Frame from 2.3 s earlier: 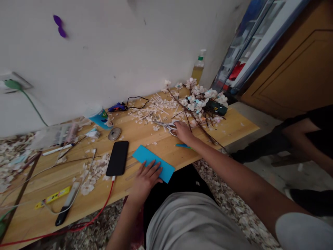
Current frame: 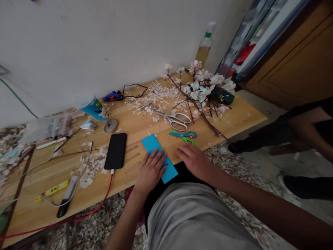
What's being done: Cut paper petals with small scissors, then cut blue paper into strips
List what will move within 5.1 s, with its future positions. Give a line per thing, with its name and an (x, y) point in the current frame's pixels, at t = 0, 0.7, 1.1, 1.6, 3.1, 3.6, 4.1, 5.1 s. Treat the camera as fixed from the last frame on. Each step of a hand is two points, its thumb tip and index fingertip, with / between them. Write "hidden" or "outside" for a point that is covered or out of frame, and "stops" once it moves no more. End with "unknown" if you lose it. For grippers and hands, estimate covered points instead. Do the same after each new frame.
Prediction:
small green and blue scissors: (185, 137) (185, 137) (185, 137) (185, 137) (185, 137) (185, 137) (187, 138) (205, 169)
blue paper: (159, 158) (158, 155) (158, 156) (157, 155) (157, 155) (158, 157) (159, 158) (167, 143)
left hand: (165, 167)/(168, 155) (169, 175)/(171, 163) (174, 177)/(173, 163) (174, 177)/(173, 164) (171, 177)/(172, 164) (171, 181)/(174, 165) (161, 174)/(166, 170) (168, 145)/(173, 139)
right hand: (183, 156)/(175, 151) (177, 167)/(169, 162) (176, 166)/(169, 159) (171, 160)/(164, 152) (172, 161)/(164, 154) (155, 138)/(152, 138) (194, 143)/(191, 137) (210, 178)/(207, 171)

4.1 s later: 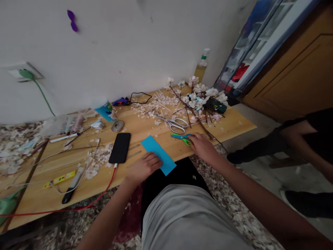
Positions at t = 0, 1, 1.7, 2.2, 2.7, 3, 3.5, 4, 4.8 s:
small green and blue scissors: (184, 139) (200, 167) (196, 177) (191, 179) (185, 177) (181, 179) (179, 177) stops
blue paper: (159, 154) (166, 142) (169, 147) (169, 153) (170, 157) (170, 158) (168, 157) stops
left hand: (159, 168)/(164, 165) (167, 144)/(171, 139) (171, 171)/(177, 153) (162, 166)/(171, 161) (162, 170)/(171, 165) (162, 172)/(172, 168) (158, 164)/(167, 157) (147, 161)/(142, 150) (163, 156)/(162, 156)
right hand: (191, 143)/(187, 138) (204, 175)/(202, 169) (198, 182)/(197, 182) (192, 185)/(190, 188) (183, 181)/(186, 188) (177, 183)/(181, 188) (175, 181)/(182, 187) (175, 181)/(181, 187) (175, 184)/(177, 188)

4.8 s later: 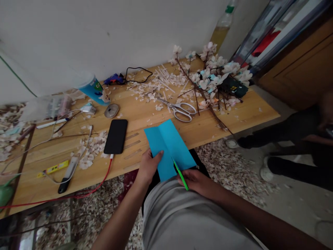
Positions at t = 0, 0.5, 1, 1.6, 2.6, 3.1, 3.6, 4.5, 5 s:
small green and blue scissors: (180, 174) (178, 173) (177, 173) (177, 172) (176, 174) (176, 174) (175, 174) (173, 173) (173, 172)
left hand: (164, 151)/(163, 149) (162, 151)/(163, 149) (165, 151)/(164, 150) (165, 151)/(163, 153) (166, 153)/(163, 154) (166, 154)/(163, 157) (164, 151)/(163, 153) (164, 153)/(161, 158) (165, 149)/(161, 158)
right hand: (178, 183)/(179, 184) (175, 181)/(178, 184) (174, 179)/(177, 182) (173, 179)/(178, 182) (172, 180)/(176, 180) (171, 181)/(175, 182) (171, 181)/(174, 182) (168, 178)/(169, 178) (168, 177)/(167, 174)

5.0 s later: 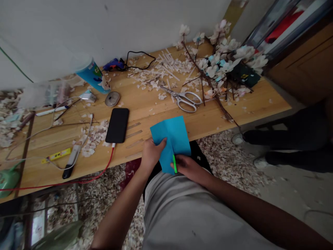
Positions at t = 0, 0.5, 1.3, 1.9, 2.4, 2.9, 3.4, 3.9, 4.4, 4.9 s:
small green and blue scissors: (174, 162) (174, 163) (175, 163) (174, 161) (174, 162) (174, 161) (174, 160) (173, 158) (174, 158) (174, 154)
left hand: (167, 139)/(163, 147) (164, 136)/(158, 145) (166, 137)/(162, 139) (167, 140)/(160, 130) (166, 138)/(160, 130) (166, 140)/(161, 130) (167, 140)/(161, 126) (167, 140)/(162, 126) stops
right hand: (170, 166)/(169, 163) (170, 170)/(172, 170) (170, 168)/(173, 170) (170, 165)/(175, 168) (170, 167)/(175, 170) (171, 167)/(175, 170) (171, 165)/(175, 169) (170, 164)/(176, 169) (171, 162)/(173, 166) (171, 160)/(172, 162)

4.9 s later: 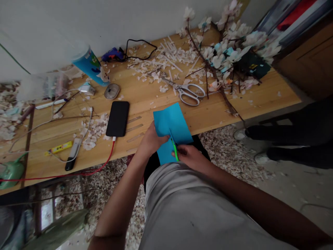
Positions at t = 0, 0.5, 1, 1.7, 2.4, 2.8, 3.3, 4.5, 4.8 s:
blue paper: (172, 129) (172, 132) (173, 131) (172, 134) (171, 136) (170, 133) (168, 137) stops
left hand: (168, 136)/(164, 121) (168, 135)/(165, 123) (169, 134)/(167, 126) (168, 132)/(165, 136) (168, 136)/(167, 136) (167, 128)/(163, 130) (165, 132)/(161, 137) (166, 134)/(159, 143) (166, 135)/(159, 144)
right hand: (172, 154)/(173, 157) (171, 155)/(176, 160) (171, 154)/(174, 157) (170, 152)/(171, 155) (169, 152)/(171, 154) (167, 152)/(171, 155) (166, 156)/(169, 159) (166, 153)/(165, 152) (165, 152)/(164, 152)

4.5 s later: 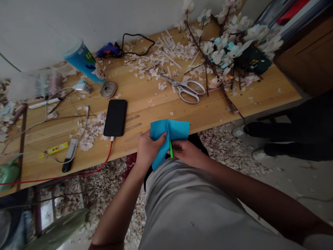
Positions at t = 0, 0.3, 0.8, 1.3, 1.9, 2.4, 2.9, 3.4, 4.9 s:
small green and blue scissors: (171, 147) (170, 147) (167, 144) (163, 137) (155, 129) (154, 130) (160, 104) (174, 113) (181, 117)
blue paper: (168, 135) (167, 135) (163, 133) (155, 141) (148, 139) (150, 139) (143, 140) (143, 140) (142, 111)
left hand: (166, 134)/(158, 142) (166, 135)/(158, 144) (163, 134)/(159, 141) (157, 129)/(153, 136) (144, 121)/(142, 122) (146, 120)/(143, 122) (125, 109)/(118, 101) (122, 113)/(103, 103) (152, 125)/(150, 115)
right hand: (165, 153)/(165, 152) (164, 152)/(164, 152) (162, 148)/(163, 150) (160, 140)/(164, 145) (153, 136)/(160, 139) (156, 134)/(160, 138) (156, 115)/(157, 118) (169, 124)/(167, 123) (179, 123)/(176, 119)

